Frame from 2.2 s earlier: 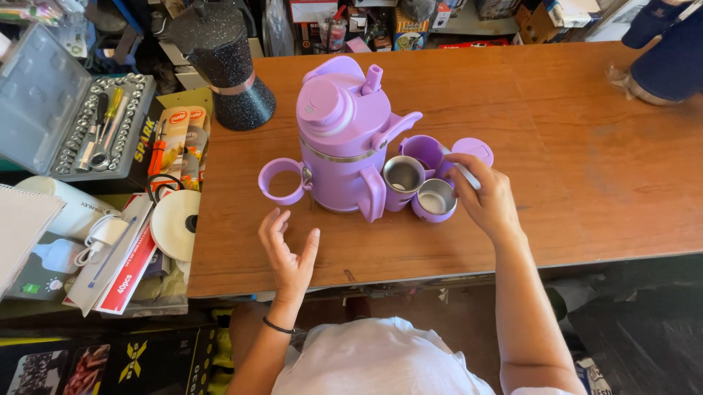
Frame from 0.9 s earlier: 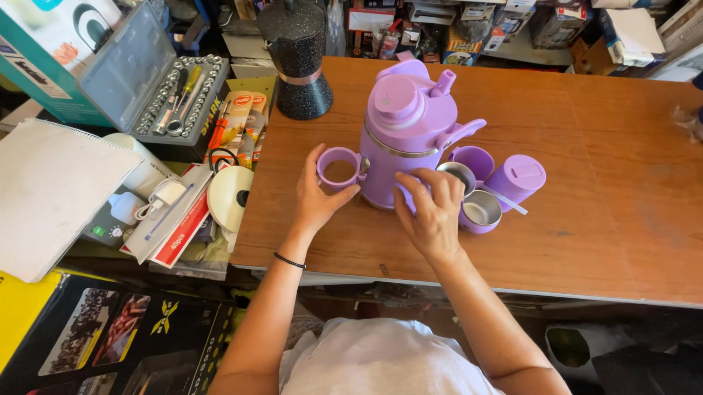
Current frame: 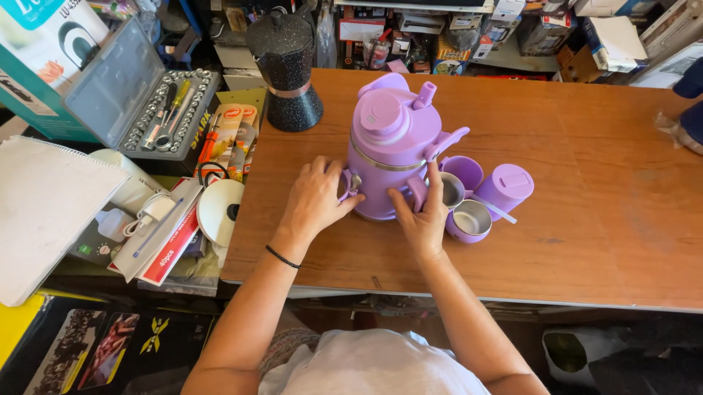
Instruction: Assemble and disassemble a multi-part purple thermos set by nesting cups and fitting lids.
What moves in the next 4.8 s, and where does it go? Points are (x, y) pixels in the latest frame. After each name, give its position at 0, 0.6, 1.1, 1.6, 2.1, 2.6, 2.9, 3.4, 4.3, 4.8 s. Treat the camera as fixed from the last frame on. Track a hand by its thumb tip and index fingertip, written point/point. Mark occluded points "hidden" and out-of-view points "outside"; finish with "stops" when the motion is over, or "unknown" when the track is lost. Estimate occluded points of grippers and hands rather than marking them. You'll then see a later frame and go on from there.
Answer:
purple ring holder: (342, 184) (342, 182) (341, 185) (341, 183) (340, 183) (342, 185) (338, 173) (344, 194) (363, 215) (378, 231)
small metal spoon: (356, 182) (356, 182) (356, 182) (356, 182) (356, 182) (356, 185) (348, 172) (357, 189) (409, 201) (439, 220)
left hand: (358, 201)/(341, 167) (358, 198)/(341, 166) (358, 199)/(341, 166) (358, 201)/(341, 168) (356, 202)/(340, 169) (355, 203)/(341, 167) (359, 189)/(337, 155) (361, 217)/(345, 176) (368, 235)/(360, 195) (381, 252)/(378, 213)
right hand: (393, 189)/(437, 158) (392, 188)/(437, 157) (389, 192)/(433, 162) (390, 192)/(432, 162) (388, 195)/(430, 166) (388, 196)/(428, 168) (389, 197)/(429, 167) (384, 212)/(431, 176) (397, 213)/(399, 204) (414, 232)/(419, 223)

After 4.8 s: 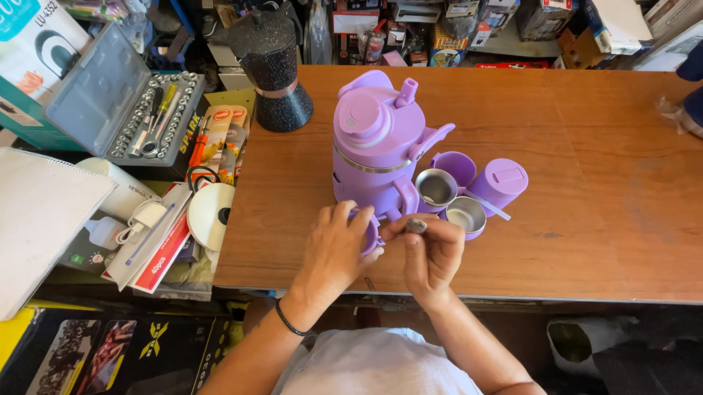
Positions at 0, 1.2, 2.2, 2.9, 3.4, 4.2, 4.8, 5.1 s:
purple thermos body: (369, 188) (369, 188) (369, 188) (369, 188) (367, 196) (345, 201) stops
purple thermos lid with carry handle: (378, 121) (378, 121) (378, 121) (378, 121) (371, 126) (334, 137) (326, 136) (334, 137)
purple ring holder: (364, 233) (361, 250) (435, 256) (450, 245) stops
small metal spoon: (415, 226) (435, 242) (425, 227) stops
left hand: (374, 250)/(369, 210) (372, 265)/(365, 228) (444, 291)/(424, 247) (388, 175)/(320, 107) (383, 179)/(326, 100) (357, 184)/(281, 105) (356, 182)/(279, 108) (352, 179)/(269, 117)
right hand: (401, 233)/(406, 223) (428, 244)/(418, 241) (426, 279)/(439, 243) (423, 205)/(444, 169) (419, 118)/(420, 112) (318, 162)/(345, 57) (318, 147)/(323, 90) (313, 77)/(357, 77)

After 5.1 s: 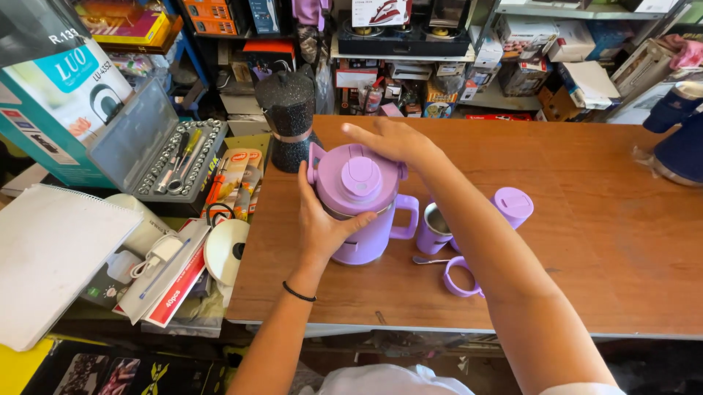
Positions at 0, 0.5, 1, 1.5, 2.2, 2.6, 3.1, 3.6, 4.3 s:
purple thermos lid with carry handle: (357, 178) (369, 169) (362, 172) (367, 171) (368, 174) (370, 170) (368, 168) (355, 176) (358, 180)
left hand: (374, 215)/(298, 160) (381, 222)/(312, 168) (382, 220)/(312, 179) (377, 225)/(323, 159) (373, 228)/(333, 159) (371, 226)/(333, 160) (368, 226)/(329, 162) (339, 213)/(337, 178) (324, 203)/(325, 168)
right hand: (341, 126)/(374, 126) (370, 96)/(382, 91) (368, 108)/(388, 98) (385, 111)/(375, 125) (368, 112)/(355, 137) (349, 114)/(344, 140) (335, 118)/(334, 140) (341, 126)/(337, 138) (343, 134)/(338, 130)

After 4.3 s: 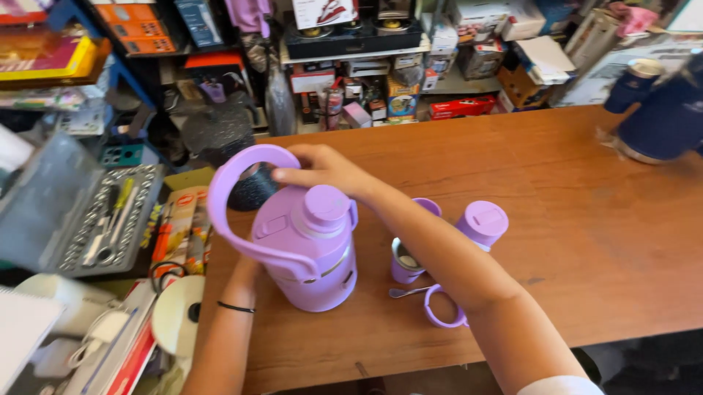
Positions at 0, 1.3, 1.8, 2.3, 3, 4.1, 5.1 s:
left hand: (268, 254)/(271, 206) (313, 290)/(262, 210) (314, 290)/(270, 212) (316, 288)/(273, 210) (316, 287)/(268, 205) (336, 278)/(272, 210) (330, 284)/(267, 216)
right hand: (277, 175)/(273, 169) (288, 211)/(302, 189) (279, 206)/(306, 176) (276, 203)/(283, 181) (274, 182)/(271, 165) (308, 264)/(297, 210) (376, 183)/(311, 161)

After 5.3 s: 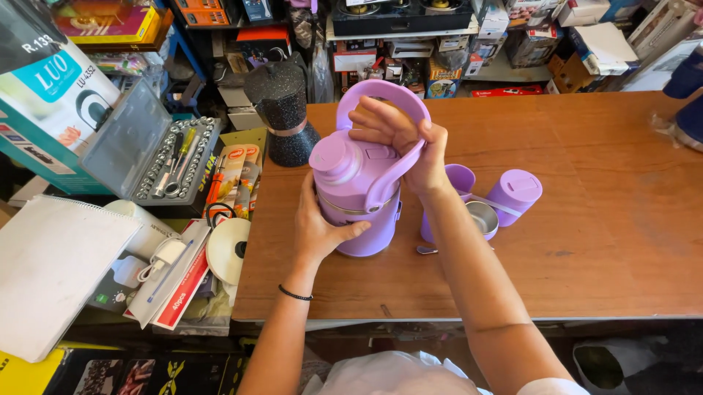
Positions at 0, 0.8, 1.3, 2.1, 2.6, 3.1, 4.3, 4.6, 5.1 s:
purple thermos body: (364, 229) (368, 254) (355, 261) (347, 256) (341, 263) (346, 255) stops
purple thermos lid with carry handle: (354, 167) (350, 196) (336, 198) (331, 195) (333, 195) (335, 187) (342, 190) stops
left hand: (370, 226)/(315, 163) (369, 260)/(306, 188) (353, 255)/(293, 194) (352, 246)/(293, 185) (355, 249)/(289, 177) (355, 239)/(289, 179) (362, 243)/(295, 181) (362, 240)/(294, 177) (358, 250)/(298, 178)
right hand: (429, 126)/(365, 97) (427, 172)/(369, 127) (408, 166)/(345, 143) (371, 184)/(355, 204) (363, 189)/(364, 165) (372, 158)/(375, 182) (396, 163)/(384, 178) (395, 154)/(382, 175) (394, 167)/(384, 181)

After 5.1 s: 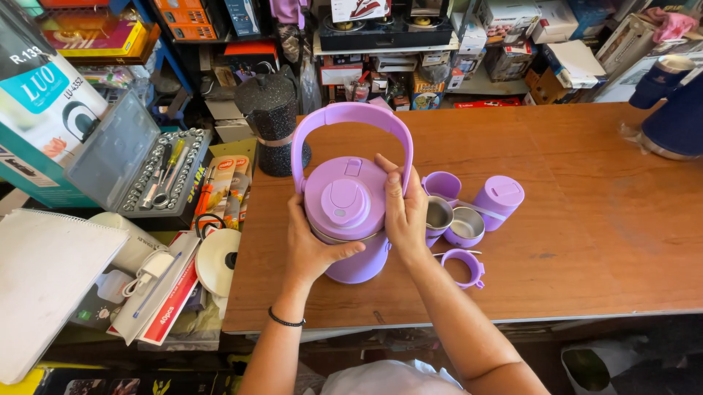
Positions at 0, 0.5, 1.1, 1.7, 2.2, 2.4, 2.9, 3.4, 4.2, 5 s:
left hand: (363, 248)/(305, 184) (357, 248)/(314, 175) (359, 248)/(318, 175) (359, 250)/(314, 179) (357, 241)/(311, 177) (364, 242)/(314, 172) (358, 240)/(306, 180) (360, 254)/(308, 186) (364, 245)/(293, 164) (364, 243)/(296, 168)
right hand: (396, 172)/(386, 185) (400, 166)/(384, 174) (365, 137)/(349, 163) (366, 239)/(382, 175) (341, 215)/(344, 200) (350, 215)/(351, 206) (341, 219)/(350, 186) (353, 214)/(351, 197) (366, 211)/(362, 188) (388, 189)/(390, 185)

